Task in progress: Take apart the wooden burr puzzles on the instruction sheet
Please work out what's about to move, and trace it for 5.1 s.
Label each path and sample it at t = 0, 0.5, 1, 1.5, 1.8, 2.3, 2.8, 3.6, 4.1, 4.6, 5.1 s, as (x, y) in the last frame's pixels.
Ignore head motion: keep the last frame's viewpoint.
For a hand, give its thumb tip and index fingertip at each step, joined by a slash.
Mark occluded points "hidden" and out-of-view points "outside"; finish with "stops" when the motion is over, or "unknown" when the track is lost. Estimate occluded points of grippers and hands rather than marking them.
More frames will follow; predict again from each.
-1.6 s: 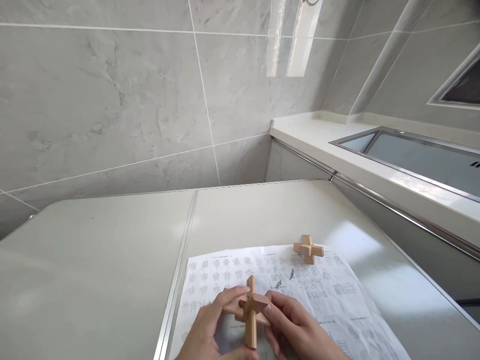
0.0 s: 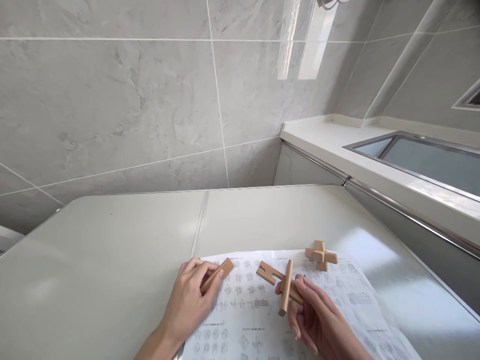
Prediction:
flat slotted wooden slat marked 1: (217, 275) (212, 268) (220, 260) stops
flat slotted wooden slat marked 2: (286, 288) (284, 296) (281, 305) (272, 327) (271, 329) (280, 316) (279, 321) (286, 325) (292, 325) (294, 327) (289, 302)
flat notched wooden slat marked 3: (277, 279) (274, 290) (272, 298) (265, 324) (264, 323) (265, 309) (266, 313) (265, 311) (266, 310) (266, 310) (258, 294)
left hand: (220, 270)/(219, 280) (215, 266)/(213, 273) (226, 286)/(228, 280) (252, 298)/(258, 312) (250, 296)/(258, 309) (244, 292)/(251, 297) (246, 290)/(252, 300) (248, 289)/(252, 299) (248, 292)/(253, 300) (246, 289)/(251, 299) (241, 288)/(243, 293)
right hand: (296, 278)/(282, 298) (291, 282)/(286, 307) (287, 289)/(288, 313) (286, 332)/(266, 299) (289, 352)/(267, 311) (286, 305)/(272, 292) (287, 311)/(275, 302) (287, 308)/(279, 300) (290, 308)/(286, 301) (284, 308)/(290, 304) (287, 288)/(285, 273)

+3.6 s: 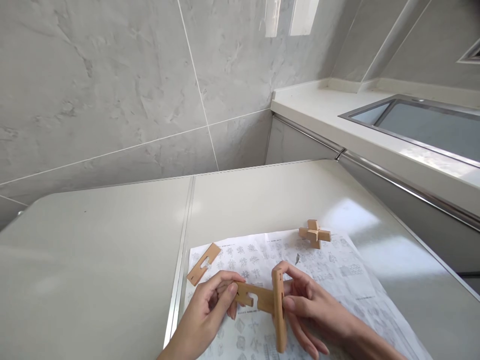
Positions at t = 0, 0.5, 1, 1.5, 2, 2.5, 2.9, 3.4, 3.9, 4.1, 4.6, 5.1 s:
flat slotted wooden slat marked 2: (279, 310) (285, 309) (287, 311) (281, 287) (278, 290) (277, 294) (276, 297) (245, 290) (226, 264) (223, 268) stops
flat notched wooden slat marked 3: (258, 298) (259, 297) (259, 297) (250, 281) (252, 284) (254, 296) (254, 297) (231, 279) (210, 262) (206, 268) stops
left hand: (238, 282)/(244, 288) (238, 285)/(245, 289) (237, 282)/(243, 288) (232, 280)/(235, 283) (238, 289)/(242, 287) (246, 310)/(252, 311) (248, 311)/(256, 305) (255, 313)/(259, 294) (222, 285)/(234, 291) (234, 308)/(240, 332) (240, 313)/(241, 333) (238, 313)/(240, 334)
right hand: (280, 298)/(272, 287) (283, 298)/(279, 287) (277, 298)/(282, 289) (279, 276)/(277, 259) (282, 286)/(274, 267) (282, 284)/(275, 271) (282, 284)/(273, 273) (274, 312)/(255, 300) (275, 306)/(258, 303) (273, 303)/(260, 308) (274, 303)/(263, 313) (273, 302)/(263, 312)

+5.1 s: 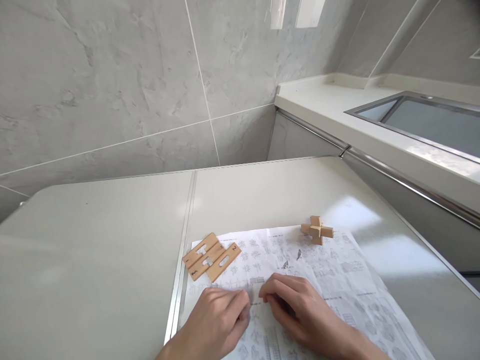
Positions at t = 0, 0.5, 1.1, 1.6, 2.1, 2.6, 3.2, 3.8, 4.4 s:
square notched wooden bar marked 1: (317, 230) (317, 230) (317, 230) (317, 230) (317, 230) (318, 226) (316, 225) (305, 224) (269, 259)
square notched wooden bar marked 2: (317, 230) (317, 230) (317, 230) (317, 230) (317, 230) (318, 228) (315, 230) (308, 226) (271, 257)
square notched wooden bar marked 3: (317, 231) (317, 231) (317, 231) (317, 231) (317, 231) (319, 230) (318, 230) (304, 226) (267, 256)
left hand: (238, 305)/(241, 325) (238, 305)/(239, 324) (238, 304)/(239, 324) (238, 304)/(240, 324) (235, 306)/(240, 325) (235, 306)/(240, 324) (235, 306)/(241, 324) (236, 305)/(241, 324) (247, 302)/(249, 307)
right hand: (273, 295)/(263, 304) (273, 295)/(264, 304) (274, 297)/(264, 305) (273, 292)/(265, 298) (298, 254)/(302, 232) (300, 249)/(310, 220) (301, 246)/(308, 220) (295, 253)/(291, 236) (284, 283)/(280, 291)

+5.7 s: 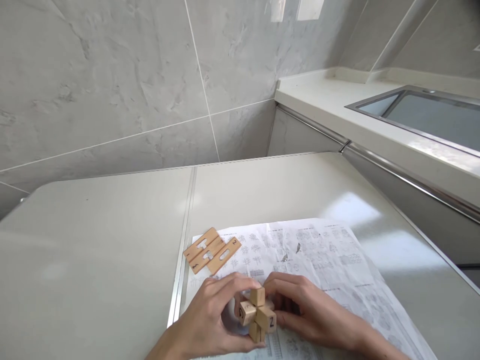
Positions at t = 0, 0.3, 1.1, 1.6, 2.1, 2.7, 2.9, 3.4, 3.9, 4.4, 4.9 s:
square notched wooden bar marked 1: (257, 315) (257, 313) (256, 311) (254, 306) (265, 317) (256, 318) (237, 286) (253, 293) (252, 290) (258, 297) (262, 308)
square notched wooden bar marked 2: (266, 319) (266, 307) (262, 302) (261, 295) (268, 306) (283, 328) (284, 298) (273, 281) stops
square notched wooden bar marked 3: (250, 312) (248, 301) (246, 298) (244, 290) (256, 299) (253, 302) (241, 276) (250, 280) (250, 277) (256, 284) (270, 292)
left hand: (260, 352)/(260, 292) (267, 357)/(256, 290) (271, 358)/(256, 293) (267, 350)/(254, 286) (272, 334)/(270, 295) (268, 338)/(264, 299) (238, 288)/(243, 268) (262, 317)/(243, 270) (263, 311)/(246, 267) (268, 326)/(253, 274) (273, 337)/(256, 281)
right hand: (269, 318)/(265, 313) (272, 308)/(270, 305) (266, 306)/(267, 303) (265, 308)/(260, 288) (258, 322)/(253, 284) (270, 329)/(260, 300) (272, 304)/(267, 269) (263, 294)/(262, 260) (265, 294)/(261, 259) (271, 287)/(264, 283) (285, 288)/(282, 298)

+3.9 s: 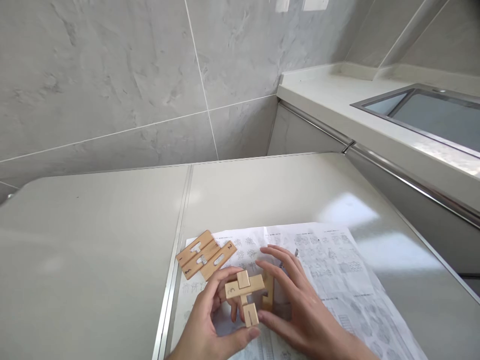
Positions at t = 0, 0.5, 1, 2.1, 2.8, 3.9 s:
square notched wooden bar marked 1: (247, 300) (253, 307) (256, 319) (258, 314) (245, 319) (217, 295)
square notched wooden bar marked 2: (268, 290) (268, 290) (268, 290) (268, 290) (262, 323) (228, 301)
square notched wooden bar marked 3: (245, 286) (250, 293) (265, 306) (283, 296) (267, 313) (232, 315)
left hand: (257, 325)/(241, 275) (262, 341)/(248, 283) (267, 353)/(251, 291) (259, 342)/(267, 289) (258, 339)/(266, 285) (173, 236)/(173, 232)
right hand: (260, 304)/(257, 267) (266, 299)/(259, 293) (281, 306)/(278, 313) (271, 292)/(270, 298) (269, 300)/(261, 295) (278, 280)/(275, 286)

